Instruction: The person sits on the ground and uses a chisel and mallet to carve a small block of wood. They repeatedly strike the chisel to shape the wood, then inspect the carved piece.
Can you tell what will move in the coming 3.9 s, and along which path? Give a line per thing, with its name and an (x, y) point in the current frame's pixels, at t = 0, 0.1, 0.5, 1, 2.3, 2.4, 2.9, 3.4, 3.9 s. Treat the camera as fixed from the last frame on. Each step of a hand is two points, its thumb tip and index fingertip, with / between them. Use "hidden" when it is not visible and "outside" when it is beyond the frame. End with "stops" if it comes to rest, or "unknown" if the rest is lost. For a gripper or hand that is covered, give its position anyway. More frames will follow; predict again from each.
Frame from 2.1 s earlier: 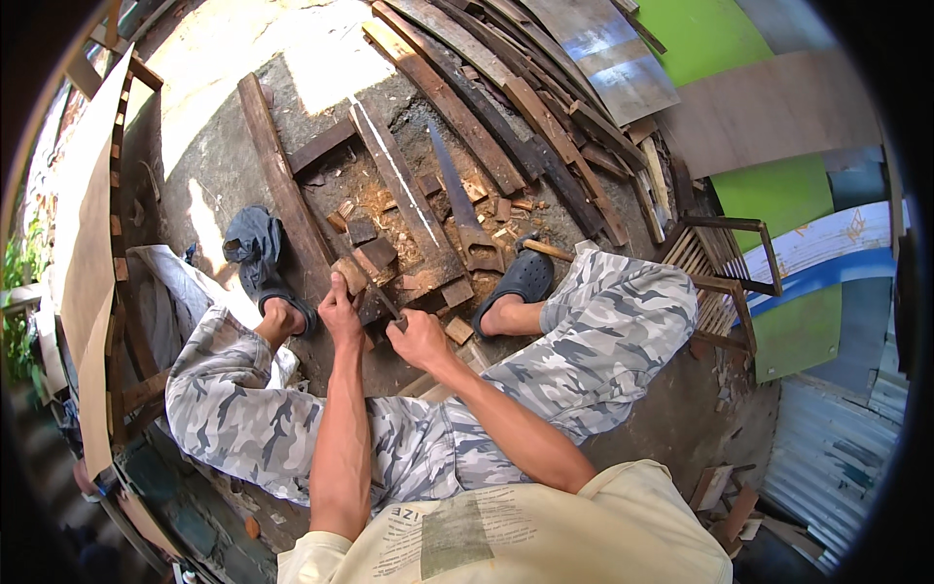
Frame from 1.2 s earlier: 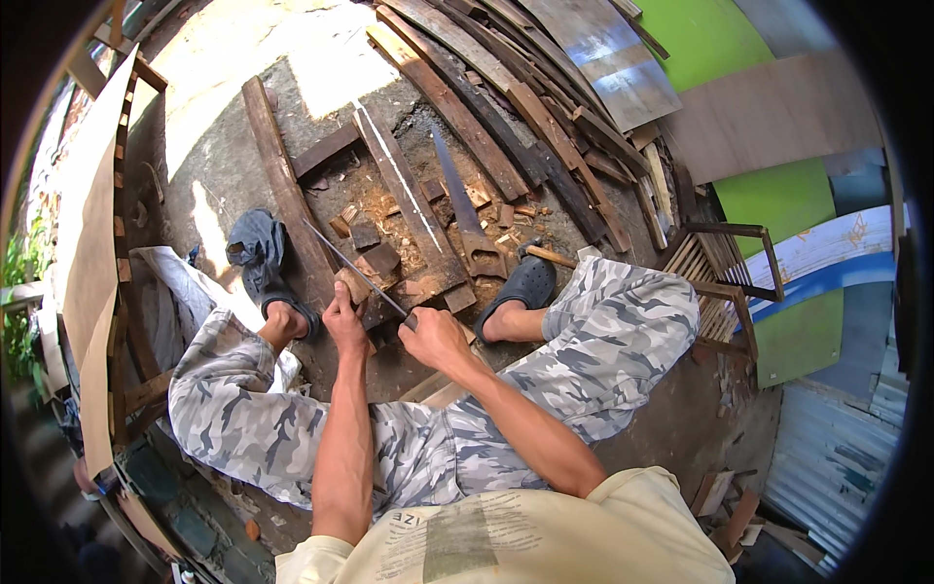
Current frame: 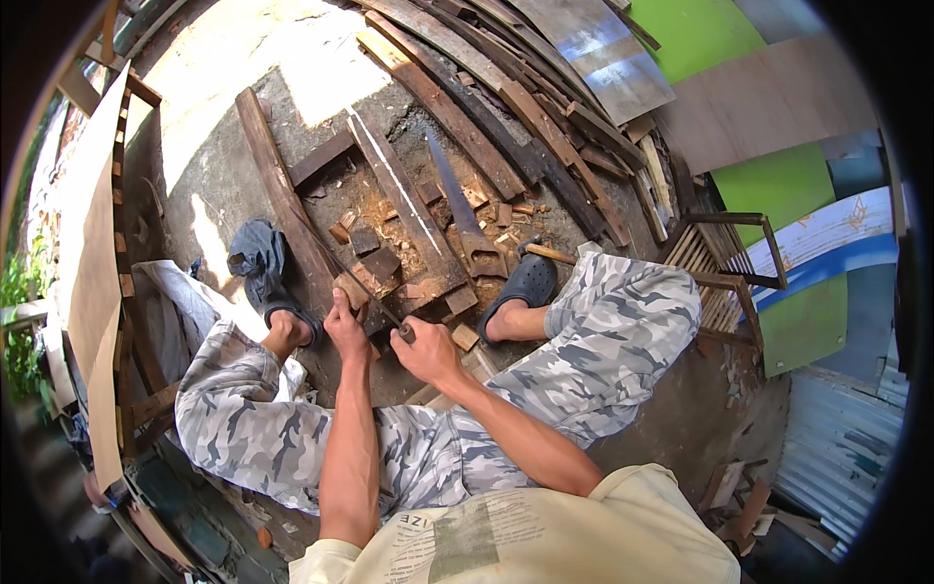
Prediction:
long machete with wooden handle: (371, 293) (364, 271) (372, 266) (367, 298) (370, 272) (366, 297) (360, 279) (372, 290) (371, 296)

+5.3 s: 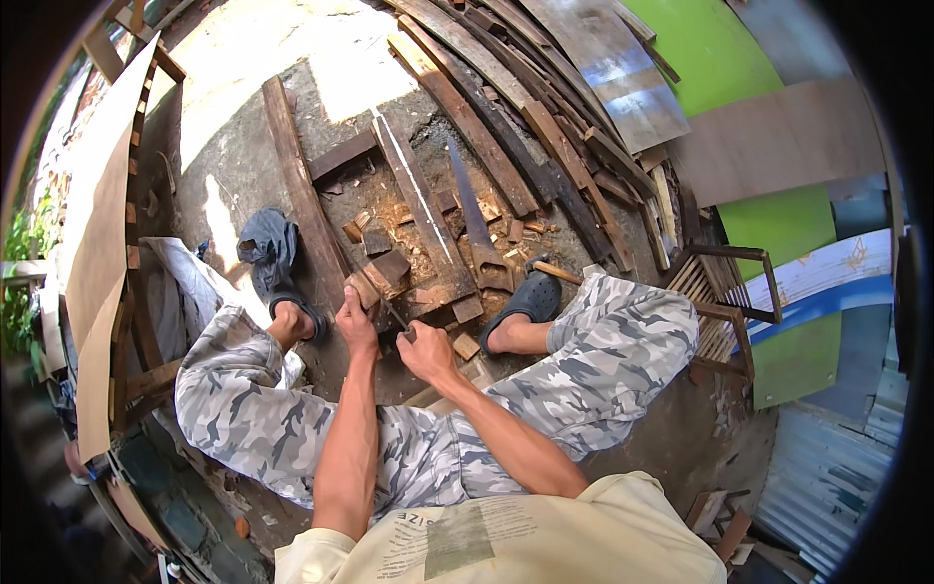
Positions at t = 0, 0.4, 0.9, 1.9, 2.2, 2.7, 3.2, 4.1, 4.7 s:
long machete with wooden handle: (378, 295) (374, 282) (376, 266) (382, 276) (383, 276) (370, 252) (384, 231) (369, 248) (375, 282)
right hand: (401, 332)/(411, 333) (397, 324)/(408, 324) (400, 321)/(408, 316) (406, 315)/(416, 316) (406, 319)/(415, 318) (393, 306)/(406, 311) (392, 301)/(403, 301) (392, 306)/(400, 305) (393, 317)/(403, 316)

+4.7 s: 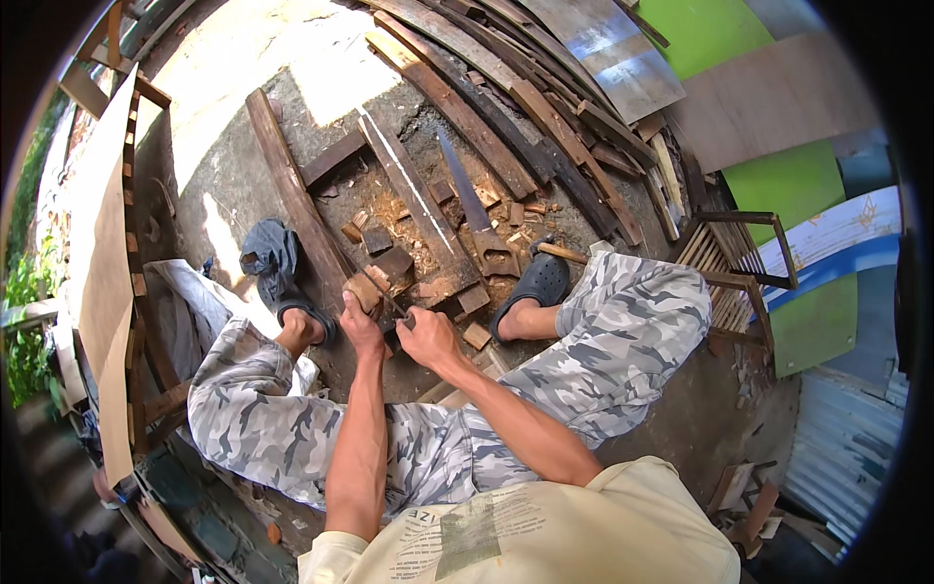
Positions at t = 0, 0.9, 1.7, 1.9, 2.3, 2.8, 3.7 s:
long machete with wooden handle: (378, 286) (366, 261) (384, 285) (372, 249) (403, 293) (470, 227) (386, 290)
left hand: (345, 291)/(373, 287) (353, 288)/(380, 289) (354, 285)/(380, 287) (353, 286)/(381, 291) (353, 284)/(378, 297) (339, 276)/(363, 272) (321, 284)/(362, 291)
right hand: (400, 319)/(410, 318) (396, 319)/(407, 316) (408, 322)/(421, 323) (398, 308)/(407, 307) (408, 324)/(417, 334) (458, 264)/(479, 269) (402, 321)/(419, 315)

